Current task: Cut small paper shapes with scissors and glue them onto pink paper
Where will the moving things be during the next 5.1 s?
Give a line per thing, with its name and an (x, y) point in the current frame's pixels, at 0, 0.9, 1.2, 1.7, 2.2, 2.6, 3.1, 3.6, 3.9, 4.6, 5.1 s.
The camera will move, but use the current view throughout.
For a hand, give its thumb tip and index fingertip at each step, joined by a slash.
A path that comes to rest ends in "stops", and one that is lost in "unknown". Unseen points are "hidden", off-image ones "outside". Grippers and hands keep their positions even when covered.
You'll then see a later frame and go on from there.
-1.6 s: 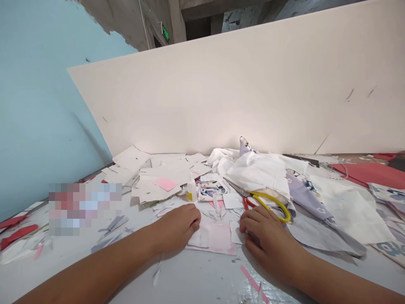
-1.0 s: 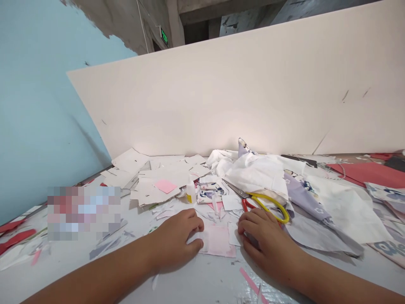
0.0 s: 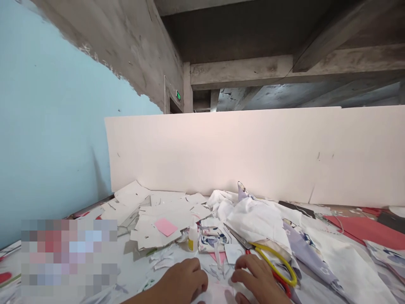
small glue bottle with yellow label: (192, 238) (204, 233) (240, 279) (246, 285) (242, 287) (242, 281) (248, 256) (248, 249) (232, 247) (227, 261) (227, 261)
small white paper piece: hidden hidden hidden outside (222, 303) (221, 295) (229, 266) (219, 247) (217, 241) (203, 238) (204, 243)
left hand: outside/(202, 293) (200, 303)/(203, 294) (201, 295)/(207, 294) (213, 298)/(218, 300) (213, 303)/(217, 303) (214, 274)/(214, 276) (211, 247)/(229, 257) (219, 251)/(215, 244) (216, 238)/(214, 238) (208, 240)/(202, 232) (211, 243)/(204, 240)
right hand: (239, 293)/(233, 286) (207, 261)/(203, 228) (244, 296)/(231, 268) (235, 287)/(236, 261) (228, 293)/(236, 260) (226, 288)/(237, 258) (233, 261)/(244, 237) (237, 255)/(243, 232) (235, 267)/(225, 249) (256, 256)/(254, 258) (268, 266)/(269, 261)

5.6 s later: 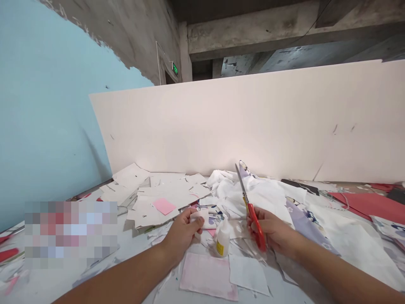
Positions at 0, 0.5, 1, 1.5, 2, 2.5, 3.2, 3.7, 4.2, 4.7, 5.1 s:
red and yellow handled scissors: (251, 212) (259, 201) (269, 178) (245, 181) (252, 174) (240, 167) (243, 173) (237, 180) stops
small white paper piece: (200, 218) (198, 201) (215, 160) (207, 171) (205, 167) (217, 185) (203, 168) (199, 166) stops
left hand: (206, 215)/(201, 217) (200, 199)/(201, 202) (218, 156)/(213, 160) (210, 169)/(209, 170) (206, 166)/(206, 167) (219, 181)/(221, 183) (207, 165)/(204, 169) stops
right hand: (250, 227)/(251, 220) (247, 205)/(251, 203) (257, 185)/(259, 190) (239, 191)/(248, 188) (242, 188)/(252, 184) (225, 180)/(229, 180) (228, 186)/(240, 178) (227, 194)/(241, 187) (228, 192)/(244, 189) stops

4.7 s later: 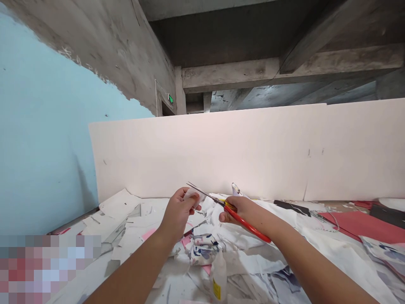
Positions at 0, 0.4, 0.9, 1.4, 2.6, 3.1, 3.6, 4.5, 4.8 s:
right hand: (220, 219)/(234, 217) (220, 217)/(235, 217) (219, 216)/(234, 218) (219, 217)/(235, 219) (219, 216)/(235, 219) (221, 217)/(236, 217) (219, 212)/(229, 214) (214, 221)/(227, 222) (213, 220)/(228, 222)

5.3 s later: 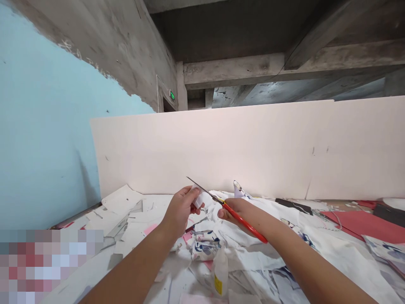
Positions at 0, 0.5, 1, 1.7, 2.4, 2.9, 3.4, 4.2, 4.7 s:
red and yellow handled scissors: (227, 207) (226, 206) (226, 207) (229, 192) (234, 187) (224, 200) (221, 207) stops
small white paper piece: (198, 198) (198, 198) (198, 198) (204, 202) (202, 192) (188, 182) stops
left hand: (198, 189)/(198, 194) (199, 187)/(198, 193) (200, 188)/(197, 194) (204, 191)/(206, 201) (207, 196)/(207, 200) (196, 184)/(192, 188) (193, 181)/(189, 187) (194, 183)/(190, 189) (195, 184)/(191, 189)
right hand: (215, 213)/(231, 219) (215, 214)/(233, 220) (217, 214)/(235, 221) (214, 197)/(225, 208) (225, 184)/(222, 198) (212, 204)/(219, 212) (218, 210)/(215, 221) (218, 204)/(215, 222) (216, 201)/(218, 223)

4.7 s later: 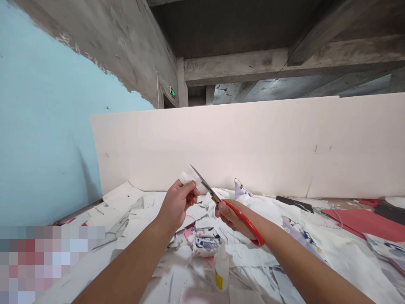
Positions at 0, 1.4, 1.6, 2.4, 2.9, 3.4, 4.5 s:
red and yellow handled scissors: (223, 203) (223, 203) (228, 193) (237, 184) (234, 187) stops
small white paper piece: (189, 178) (188, 179) (190, 179) (212, 196) (209, 199) (208, 196) (210, 195)
left hand: (196, 181)/(192, 186) (195, 181)/(192, 185) (196, 181)/(192, 186) (207, 198)/(207, 199) (210, 201)/(212, 202) (210, 196)/(209, 197) (214, 198)/(212, 199)
right hand: (218, 198)/(219, 220) (210, 203)/(231, 218) (218, 188)/(227, 209) (220, 201)/(232, 196) (217, 203)/(229, 201) (219, 190)/(224, 200) (216, 194)/(225, 196)

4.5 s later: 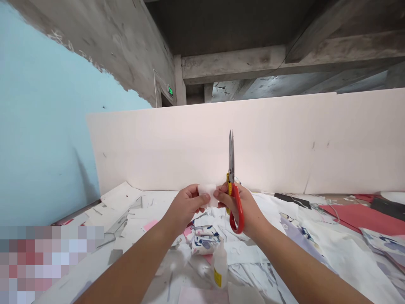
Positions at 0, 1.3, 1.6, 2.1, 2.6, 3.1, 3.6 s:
red and yellow handled scissors: (232, 184) (229, 188) (230, 191) (224, 201) stops
small white paper piece: (208, 193) (194, 187) (192, 183) stops
left hand: (211, 196)/(209, 197) (202, 185)/(194, 183) (199, 180)/(193, 187) stops
right hand: (214, 192)/(222, 194) (215, 200)/(218, 196) (216, 199)/(227, 206) (219, 201)/(221, 218) (217, 201)/(226, 219) stops

